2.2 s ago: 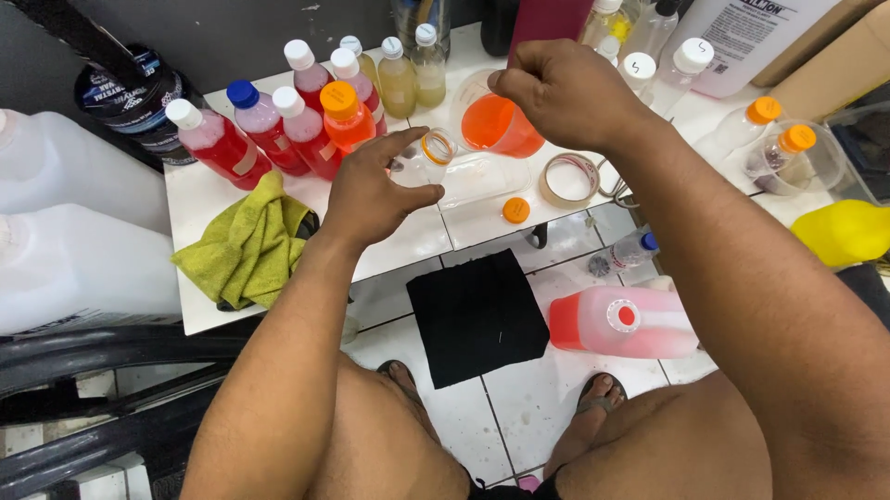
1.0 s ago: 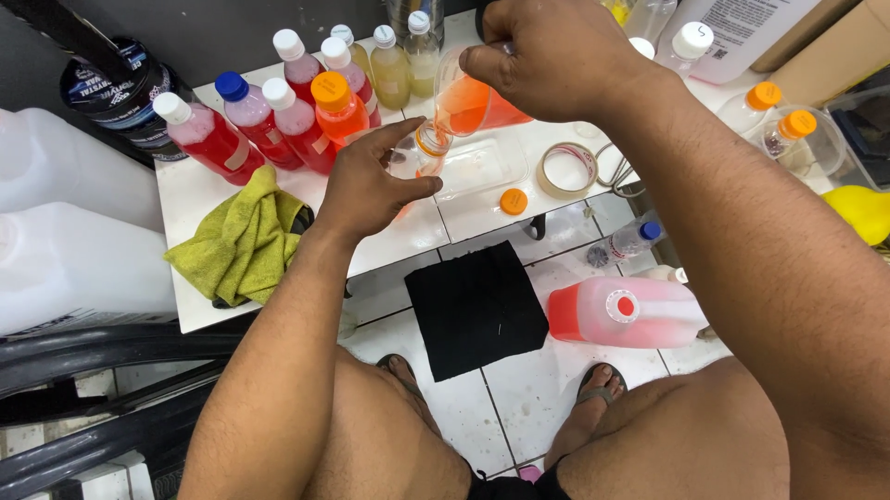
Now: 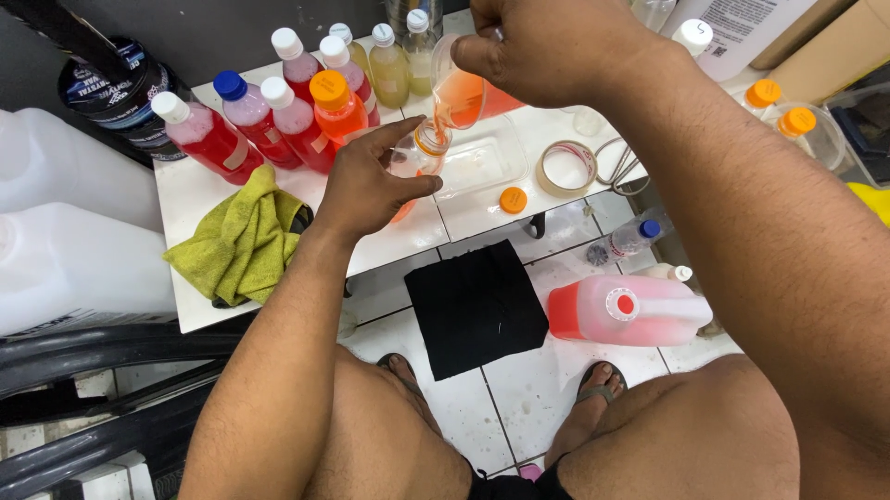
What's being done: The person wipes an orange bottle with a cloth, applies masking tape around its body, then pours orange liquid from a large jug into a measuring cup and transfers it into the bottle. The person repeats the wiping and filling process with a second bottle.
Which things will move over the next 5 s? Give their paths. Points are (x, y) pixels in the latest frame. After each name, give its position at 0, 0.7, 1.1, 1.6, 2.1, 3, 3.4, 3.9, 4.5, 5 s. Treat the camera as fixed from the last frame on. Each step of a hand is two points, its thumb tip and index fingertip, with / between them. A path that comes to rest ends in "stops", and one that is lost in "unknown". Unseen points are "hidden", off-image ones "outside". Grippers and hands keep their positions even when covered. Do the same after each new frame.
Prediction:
clear plastic measuring cup: (469, 86) (468, 95) (463, 91) (465, 90) (460, 91) (456, 98) (452, 98) (451, 104) hidden hidden
right hand: (476, 42)/(526, 50) (457, 56)/(487, 57) (435, 52)/(482, 60) (439, 45)/(485, 54) (439, 53)/(479, 56) (427, 63)/(466, 62) (423, 66)/(465, 62) (422, 71)/(462, 64) (438, 85)/(447, 63) (425, 93)/(429, 62)

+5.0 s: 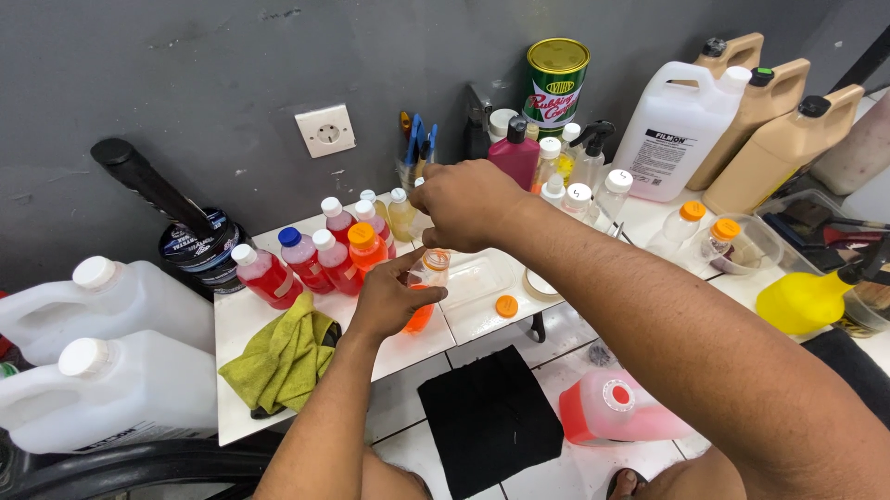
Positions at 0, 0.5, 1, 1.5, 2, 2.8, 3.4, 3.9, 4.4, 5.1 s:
clear plastic measuring cup: hidden hidden hidden hidden (445, 223) (492, 246) (508, 262) (527, 368) (511, 415) (508, 420)
clear bottle with orange neck ring: (424, 286) (424, 287) (421, 287) (419, 288) (411, 281) (448, 255) (454, 261) (456, 274) stops
left hand: (442, 294)/(426, 253) (443, 293)/(423, 253) (441, 292)/(422, 252) (436, 294)/(415, 253) (437, 291)/(417, 241) (464, 262)/(439, 228) (472, 268)/(429, 232) (532, 390)/(515, 404) (492, 434)/(477, 421) (573, 439)/(567, 423)
right hand: (427, 234)/(429, 215) (418, 240)/(418, 218) (418, 243)/(416, 219) (414, 238)/(420, 214) (452, 203)/(468, 212) (511, 239)/(512, 254) (525, 253)/(529, 272) (546, 368)/(549, 377) (521, 421)/(524, 429) (621, 438)/(621, 429)

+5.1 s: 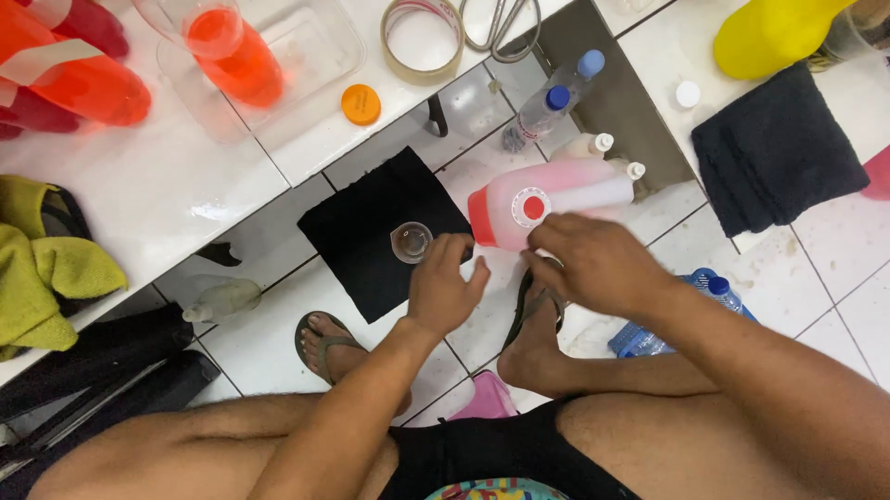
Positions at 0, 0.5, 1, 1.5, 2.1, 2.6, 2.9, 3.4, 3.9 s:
large translucent jug of orange liquid: (545, 203) (530, 209) (492, 230) (511, 239) (526, 234) (522, 235) (531, 237) stops
left hand: (480, 262)/(473, 247) (474, 230)/(474, 208) (443, 237)/(464, 230) (454, 237)/(480, 234) (458, 235)/(488, 236) (457, 241)/(492, 243) (470, 244)/(504, 247) (481, 249)/(515, 250) (477, 250)/(509, 250)
right hand: (534, 263)/(534, 250) (537, 221)/(539, 191) (478, 241)/(483, 222) (483, 253)/(504, 237) (474, 251)/(486, 244) (464, 247)/(479, 252) (469, 244)/(483, 252) (468, 240)/(480, 252) (464, 242)/(473, 249)

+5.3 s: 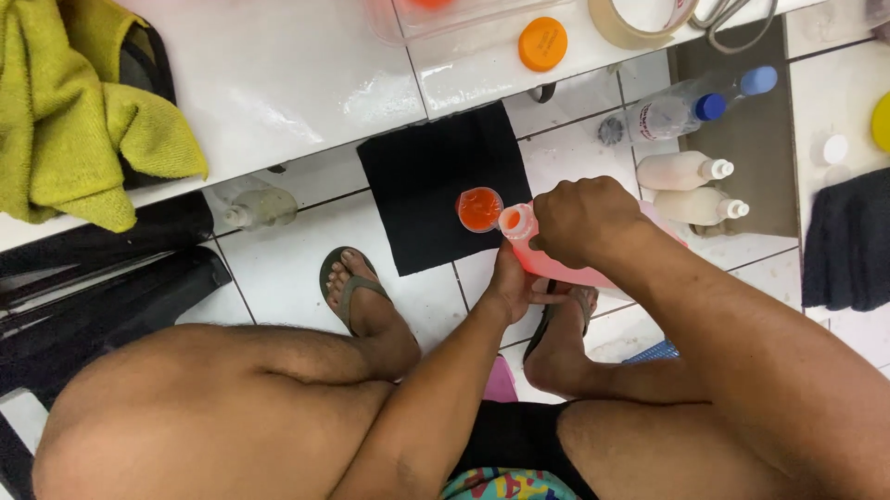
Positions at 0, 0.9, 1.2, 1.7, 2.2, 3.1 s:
large translucent jug of orange liquid: (584, 253) (578, 216) (582, 203) (602, 189) (615, 183) (628, 183)
left hand: (523, 219)/(552, 232) (515, 230)/(544, 232) (514, 209)/(546, 199) (554, 194)/(542, 170) (576, 194)/(558, 183) (464, 248)/(493, 188)
right hand: (538, 243)/(564, 230) (569, 246)/(573, 197) (584, 231)/(582, 182) (647, 208)/(640, 172) (690, 200)/(687, 161) (498, 227)/(505, 218)

